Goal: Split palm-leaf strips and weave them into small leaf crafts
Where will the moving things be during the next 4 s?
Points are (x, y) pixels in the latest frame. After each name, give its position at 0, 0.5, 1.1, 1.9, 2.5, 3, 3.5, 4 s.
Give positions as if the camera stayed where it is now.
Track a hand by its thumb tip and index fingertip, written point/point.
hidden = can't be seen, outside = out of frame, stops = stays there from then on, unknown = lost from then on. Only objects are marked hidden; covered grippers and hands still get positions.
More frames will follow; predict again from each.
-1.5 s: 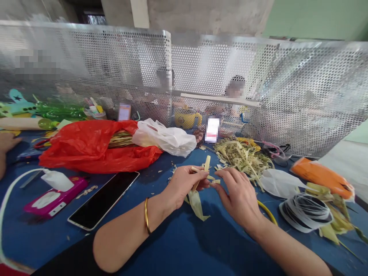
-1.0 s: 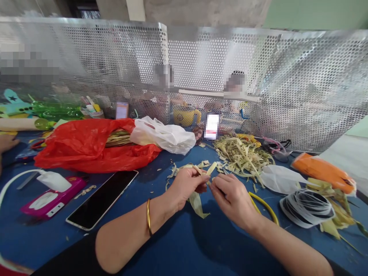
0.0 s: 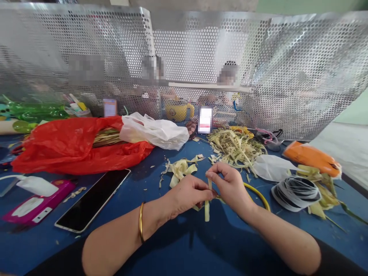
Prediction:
small cross-shaped woven leaf craft: (209, 194) (207, 181) (215, 205) (207, 191) (201, 172) (214, 173) stops
left hand: (217, 195)/(211, 204) (210, 171)/(210, 180) (226, 200)/(222, 209) (215, 195)/(208, 188) (203, 171)/(203, 169) (270, 245)/(260, 223) (262, 226)/(256, 233) (300, 263)/(294, 237)
right hand: (208, 172)/(211, 180) (230, 155)/(222, 163) (221, 179)/(219, 189) (209, 212)/(207, 218) (198, 193)/(195, 196) (228, 113)/(224, 114) unknown

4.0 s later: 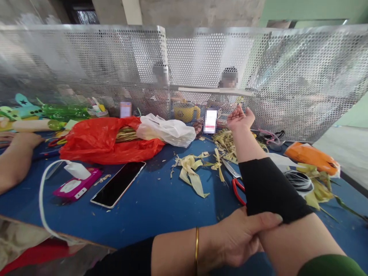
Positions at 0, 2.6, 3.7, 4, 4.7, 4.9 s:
small cross-shaped woven leaf craft: (219, 164) (219, 164) (219, 164) (219, 164) (217, 167) (222, 172)
left hand: (281, 220)/(283, 212) outside (278, 204)/(270, 214) (212, 158)/(209, 163) (221, 167)/(218, 167) (223, 170)/(224, 169)
right hand: (246, 108)/(239, 107) (247, 103)/(238, 101) (219, 135)/(217, 136) (222, 164)/(226, 167) (223, 170)/(222, 174) (241, 160)/(239, 159)

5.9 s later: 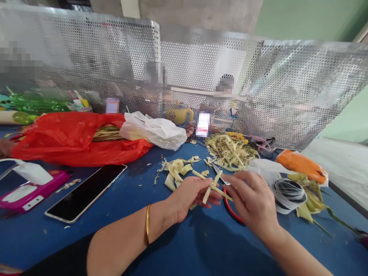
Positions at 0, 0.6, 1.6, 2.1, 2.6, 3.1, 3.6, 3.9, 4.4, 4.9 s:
small cross-shaped woven leaf craft: (213, 186) (209, 183) stops
wide yellow-green palm leaf: hidden hidden (305, 185) (300, 182) (367, 178) (235, 206) (227, 224) (219, 195) (214, 186) (217, 184)
left hand: (216, 180)/(218, 189) (217, 184)/(215, 186) (204, 180)/(199, 168) (204, 174)/(203, 160) (203, 175)/(205, 162) (230, 195)/(225, 183) (216, 191)/(217, 195) (211, 175)/(210, 178) (199, 165)/(200, 168) (209, 168)/(205, 168)
right hand: (226, 186)/(219, 180) (214, 202)/(205, 199) (305, 184)/(309, 190) (302, 178)/(305, 180) outside (228, 184)/(226, 185) (213, 208)/(216, 201) (218, 200)/(222, 205) (222, 195)/(233, 206) (223, 188)/(232, 201)

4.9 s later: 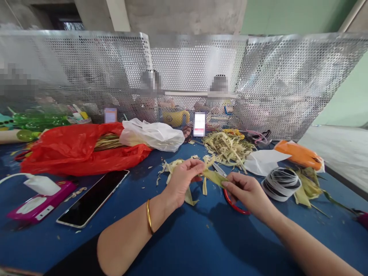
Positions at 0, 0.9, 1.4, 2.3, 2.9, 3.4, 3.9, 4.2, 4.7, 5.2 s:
wide yellow-green palm leaf: (215, 178) (213, 203) (198, 179) (220, 187) (216, 187) (220, 185) (217, 191) (216, 200) (211, 192) (205, 183)
left hand: (205, 164)/(203, 164) (216, 176)/(213, 184) (199, 160)/(196, 169) (219, 193)/(217, 197) (212, 192)/(210, 194) (209, 176)/(213, 170) (219, 183)/(219, 186) (219, 185)/(218, 194) (211, 181)/(211, 190) (201, 171)/(202, 177)
right hand: (221, 182)/(230, 193) (211, 192)/(220, 204) (280, 254)/(281, 271) (231, 173)/(232, 178) (230, 179)/(228, 177) (222, 184)/(224, 190) (217, 187)/(218, 189) (216, 188)/(221, 192) (217, 189)/(221, 192) (226, 201)/(229, 199)

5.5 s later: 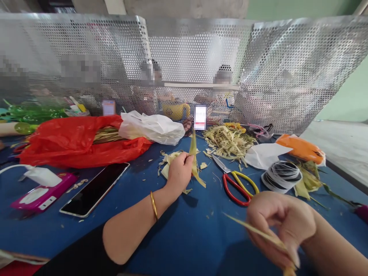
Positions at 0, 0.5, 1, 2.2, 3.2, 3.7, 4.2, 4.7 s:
wide yellow-green palm leaf: (194, 160) (206, 172) (211, 178) (209, 169) (222, 180) (202, 177) (190, 171) (191, 173)
scissors with red and yellow handles: (234, 182) (234, 182) (234, 182) (234, 182) (234, 182) (235, 182) (240, 174) (238, 182)
left hand: (192, 156)/(193, 164) (207, 164)/(205, 171) (214, 176)/(213, 177) (206, 161)/(203, 168) (229, 180)/(224, 188) (219, 169)/(214, 171) (206, 153)/(202, 159) (209, 156)/(204, 164)
right hand: (301, 261)/(281, 246) (230, 166)/(229, 161) (219, 177)/(223, 186) (220, 176)/(227, 186) (231, 173)/(232, 175) (242, 185)/(234, 173) (233, 172)/(227, 172) (223, 180)/(220, 177)

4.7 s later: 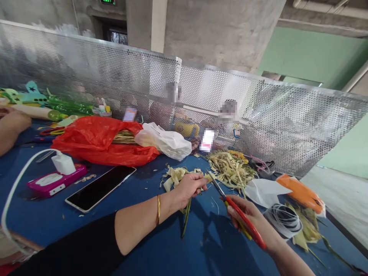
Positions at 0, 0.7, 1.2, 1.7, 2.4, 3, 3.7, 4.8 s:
wide yellow-green palm leaf: (193, 192) (202, 199) (210, 210) (214, 192) (220, 208) (210, 192) (200, 177) (190, 179)
scissors with red and yellow handles: (237, 211) (237, 207) (233, 207) (233, 207) (233, 207) (235, 213) (240, 203) (237, 204)
left hand: (213, 180)/(206, 186) (212, 181)/(211, 183) (219, 190)/(216, 191) (211, 179)/(207, 182) (222, 211)/(222, 214) (214, 194)/(210, 198) (207, 174)/(203, 179) (197, 170)/(197, 171)
right hand: (223, 206)/(219, 203) (231, 203)/(232, 197) (220, 200)/(215, 204) (219, 201)/(221, 213) (225, 206)/(223, 214) (245, 220)/(237, 205) (238, 202)/(228, 195) (228, 202)/(227, 199)

